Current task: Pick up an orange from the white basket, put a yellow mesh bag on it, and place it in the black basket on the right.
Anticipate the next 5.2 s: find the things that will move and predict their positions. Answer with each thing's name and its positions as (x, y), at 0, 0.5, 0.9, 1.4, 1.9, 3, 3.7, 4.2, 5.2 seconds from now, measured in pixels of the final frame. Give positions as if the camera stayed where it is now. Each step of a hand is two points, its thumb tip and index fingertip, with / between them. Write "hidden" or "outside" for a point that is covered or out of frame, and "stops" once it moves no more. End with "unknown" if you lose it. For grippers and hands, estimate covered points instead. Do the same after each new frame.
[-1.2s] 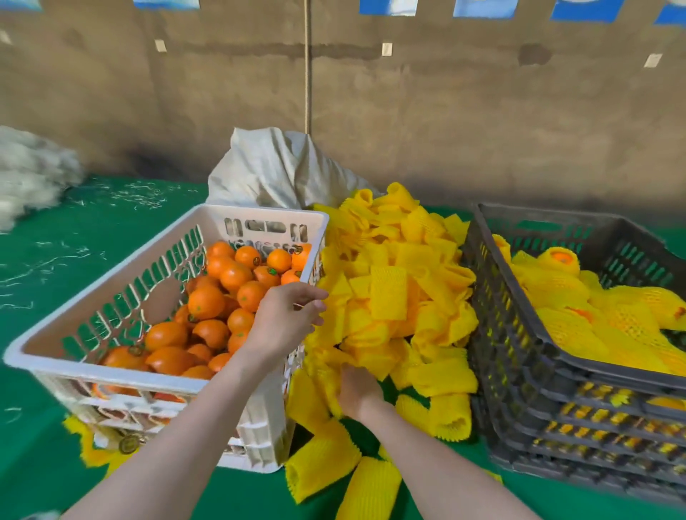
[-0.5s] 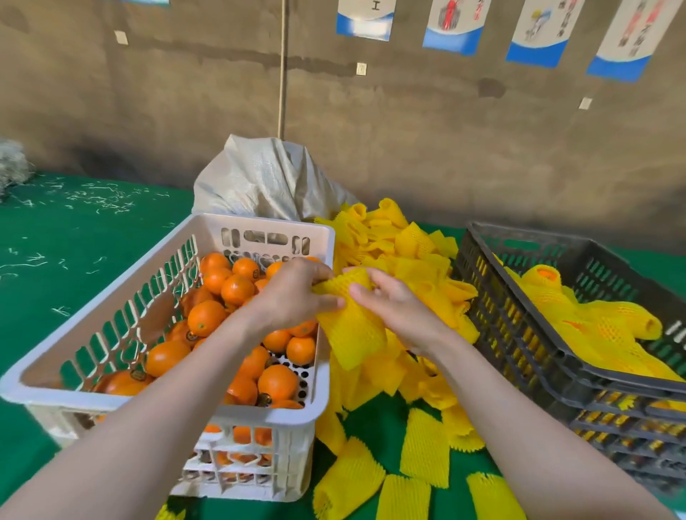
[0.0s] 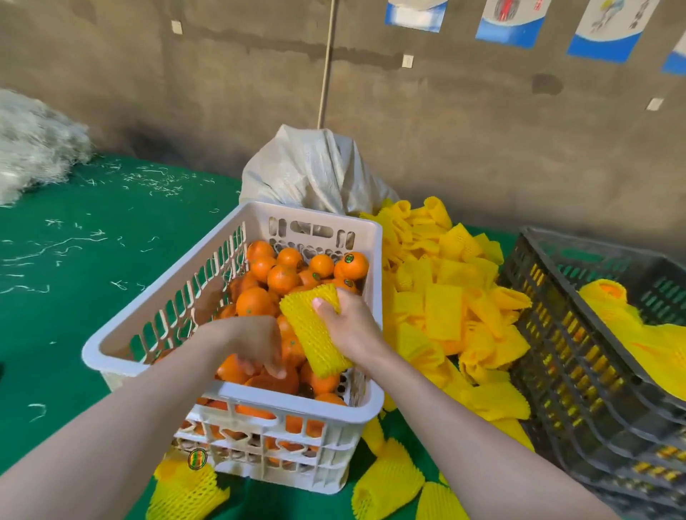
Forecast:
yellow foam mesh sleeve: (315, 328) (326, 322) (411, 321) (490, 377) (515, 383) (542, 359) (514, 357) (525, 368) (535, 336)
orange: (273, 381) (277, 373) (355, 280) (464, 302) (496, 312) (532, 349) (511, 354) (524, 367) (538, 337)
left hand: (276, 373)/(273, 364) (278, 382)/(276, 359) (366, 308)/(367, 258) (460, 284)/(472, 266) (479, 287)/(493, 278) (538, 299)/(539, 312) (494, 297)/(485, 347) (490, 301)/(506, 327) (598, 363)/(528, 319)
right hand: (311, 296)/(317, 306) (330, 302)/(326, 286) (419, 301)/(401, 282) (473, 339)/(466, 330) (510, 339)/(490, 333) (553, 296)/(553, 333) (528, 308)/(491, 307) (531, 325)/(541, 343) (549, 318)/(550, 321)

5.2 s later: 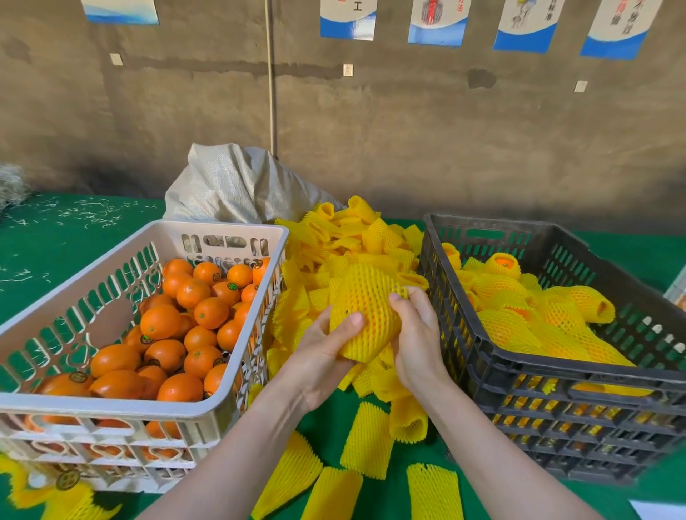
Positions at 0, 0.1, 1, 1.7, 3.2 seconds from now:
yellow foam mesh sleeve: (364, 311) (366, 312) (455, 280) (548, 253) (504, 276)
orange: (364, 312) (366, 313) (455, 282) (551, 256) hidden
left hand: (370, 325)/(371, 297) (372, 337)/(368, 302) (416, 272)/(413, 260) (523, 335)/(510, 333) (537, 318)/(527, 315)
right hand: (388, 294)/(384, 296) (390, 295)/(387, 282) (441, 289)/(472, 265) (534, 258)/(559, 244) (492, 269)/(495, 254)

